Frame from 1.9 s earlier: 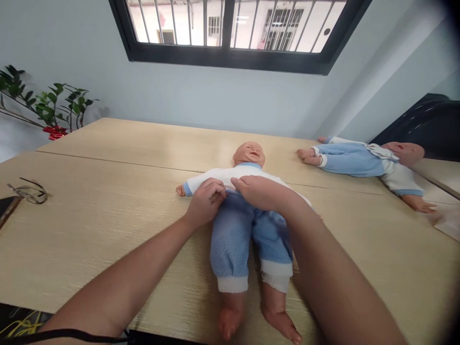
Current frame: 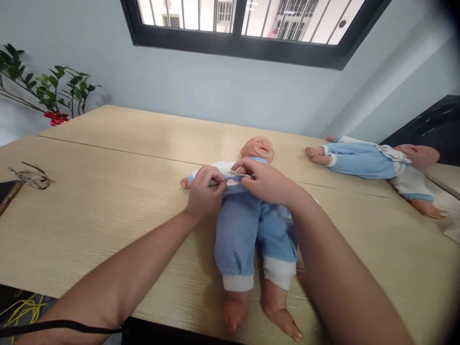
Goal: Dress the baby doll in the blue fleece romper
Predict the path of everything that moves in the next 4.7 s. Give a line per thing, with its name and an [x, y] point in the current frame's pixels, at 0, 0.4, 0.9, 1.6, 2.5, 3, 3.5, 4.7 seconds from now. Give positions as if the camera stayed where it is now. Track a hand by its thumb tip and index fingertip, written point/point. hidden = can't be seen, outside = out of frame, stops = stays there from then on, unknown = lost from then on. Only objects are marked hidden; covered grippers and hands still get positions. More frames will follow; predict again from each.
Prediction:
baby doll in blue and white romper: [256, 203] [255, 203] [254, 207] [252, 205] [247, 222] [244, 225] [244, 222] [247, 211]
left hand: [221, 179]/[223, 182] [225, 177]/[223, 176] [220, 180]/[217, 180] [220, 181]/[218, 180] [219, 174]/[212, 175] [219, 172]/[212, 176] [217, 174]/[215, 178] [214, 199]/[205, 206]
right hand: [241, 178]/[232, 172] [236, 171]/[230, 177] [240, 176]/[233, 176] [235, 157]/[220, 147] [237, 184]/[226, 181] [215, 172]/[223, 184] [222, 166]/[238, 177] [238, 155]/[250, 157]

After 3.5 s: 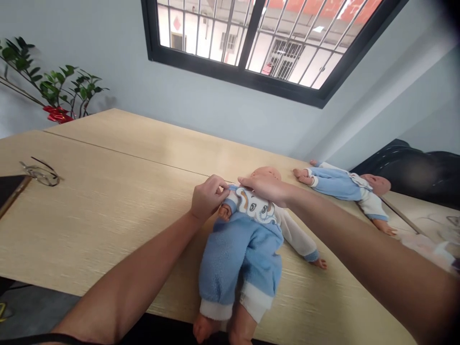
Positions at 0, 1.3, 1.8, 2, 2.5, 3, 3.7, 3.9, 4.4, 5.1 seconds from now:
baby doll in blue and white romper: [249, 229] [250, 220] [249, 220] [248, 220] [248, 221] [252, 224] [259, 227] [255, 226] [255, 223] [263, 220]
left hand: [226, 187]/[224, 190] [227, 207]/[216, 213] [216, 187]/[206, 199] [215, 188]/[206, 198] [211, 190]/[201, 197] [227, 185]/[226, 184] [274, 204]/[283, 206] [274, 209]/[280, 208] [275, 202]/[277, 203] [283, 196]/[281, 198]
right hand: [233, 181]/[245, 191] [242, 172]/[253, 175] [251, 185]/[258, 185] [251, 189]/[263, 193] [268, 208]/[271, 218] [287, 219]/[281, 218] [284, 226]/[285, 224] [285, 225]/[289, 222] [319, 237]/[318, 217] [301, 198]/[278, 199]

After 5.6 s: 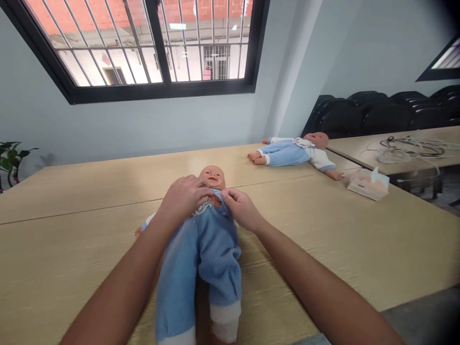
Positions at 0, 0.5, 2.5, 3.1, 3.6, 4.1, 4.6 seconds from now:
baby doll in blue and white romper: [204, 226] [206, 227] [212, 222] [213, 223] [219, 225] [219, 231] [219, 235]
left hand: [210, 195]/[211, 197] [227, 201]/[220, 202] [209, 177]/[199, 171] [211, 179]/[202, 173] [240, 204]/[231, 196] [269, 278]/[269, 271] outside
right hand: [220, 192]/[219, 201] [227, 187]/[224, 194] [230, 205]/[234, 199] [242, 213]/[242, 216] [246, 212]/[250, 213] [273, 227]/[264, 217] [245, 315]/[240, 305]

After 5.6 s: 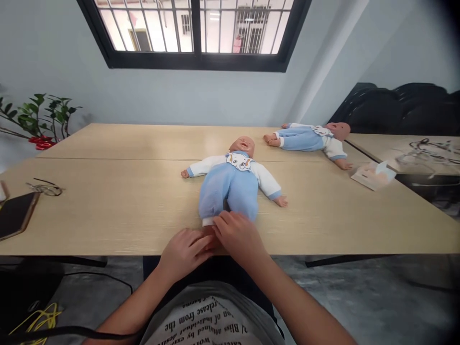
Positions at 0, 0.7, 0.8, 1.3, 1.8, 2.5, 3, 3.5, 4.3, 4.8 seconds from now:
baby doll in blue and white romper: [233, 179] [233, 179] [231, 180] [231, 174] [230, 169] [232, 168] [233, 166] [231, 171] [230, 171] [232, 166]
left hand: [209, 247]/[211, 237] [200, 217]/[202, 207] [202, 189]/[203, 179] [205, 168]/[209, 158] [215, 172]/[209, 165] [229, 206]/[229, 207] [227, 206]/[233, 199] [200, 165]/[202, 166] [185, 170]/[185, 161] [226, 201]/[226, 206]
right hand: [217, 225]/[219, 230] [255, 189]/[261, 178] [256, 183]/[264, 169] [253, 171]/[248, 161] [237, 173]/[245, 161] [236, 198]/[244, 205] [247, 169]/[240, 169] unknown

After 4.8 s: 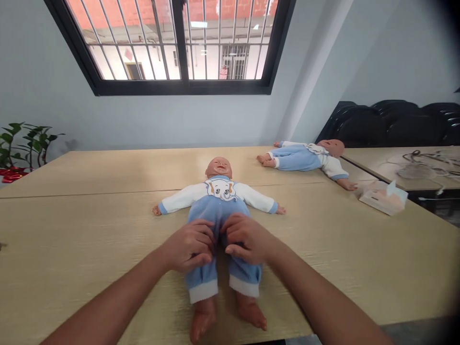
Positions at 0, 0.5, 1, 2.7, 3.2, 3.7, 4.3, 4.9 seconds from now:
baby doll in blue and white romper: [219, 211] [218, 213] [219, 211] [130, 167] [82, 168] [89, 166] stops
baby doll in blue and white romper: [310, 157] [310, 157] [310, 157] [310, 157] [310, 157] [310, 157] [308, 152] [301, 152]
left hand: [214, 263]/[216, 263] [207, 288]/[213, 279] [187, 252]/[205, 251] [150, 157]/[150, 156] [114, 152]/[115, 153] [145, 163]/[145, 162] [188, 189]/[188, 191] [188, 187]/[187, 190]
right hand: [225, 253]/[231, 256] [233, 257]/[236, 259] [256, 214]/[242, 224] [174, 236]/[179, 242] unknown

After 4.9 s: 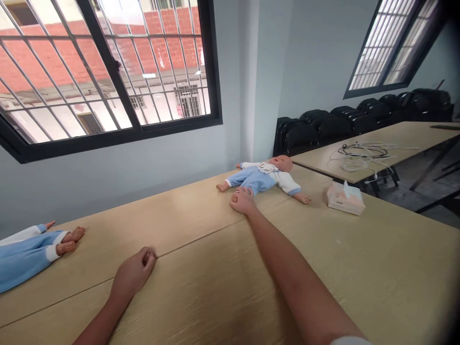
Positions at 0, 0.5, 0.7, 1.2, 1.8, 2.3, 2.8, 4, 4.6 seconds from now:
baby doll in blue and white romper: [261, 178] [239, 200] [223, 223] [198, 316] [202, 290] [204, 282] [201, 281] [201, 299] [200, 307]
left hand: [152, 254]/[153, 257] [148, 257]/[150, 257] [150, 269]/[153, 268] outside [156, 282]/[163, 267] [175, 258]/[177, 251] [155, 308]/[159, 285] outside outside/[181, 337]
right hand: [231, 201]/[232, 199] [230, 247]/[229, 248] [229, 304]/[230, 300] outside [187, 263]/[182, 269] [183, 251]/[182, 258] [187, 247]/[191, 260] [171, 251]/[170, 252] [165, 265]/[164, 264]

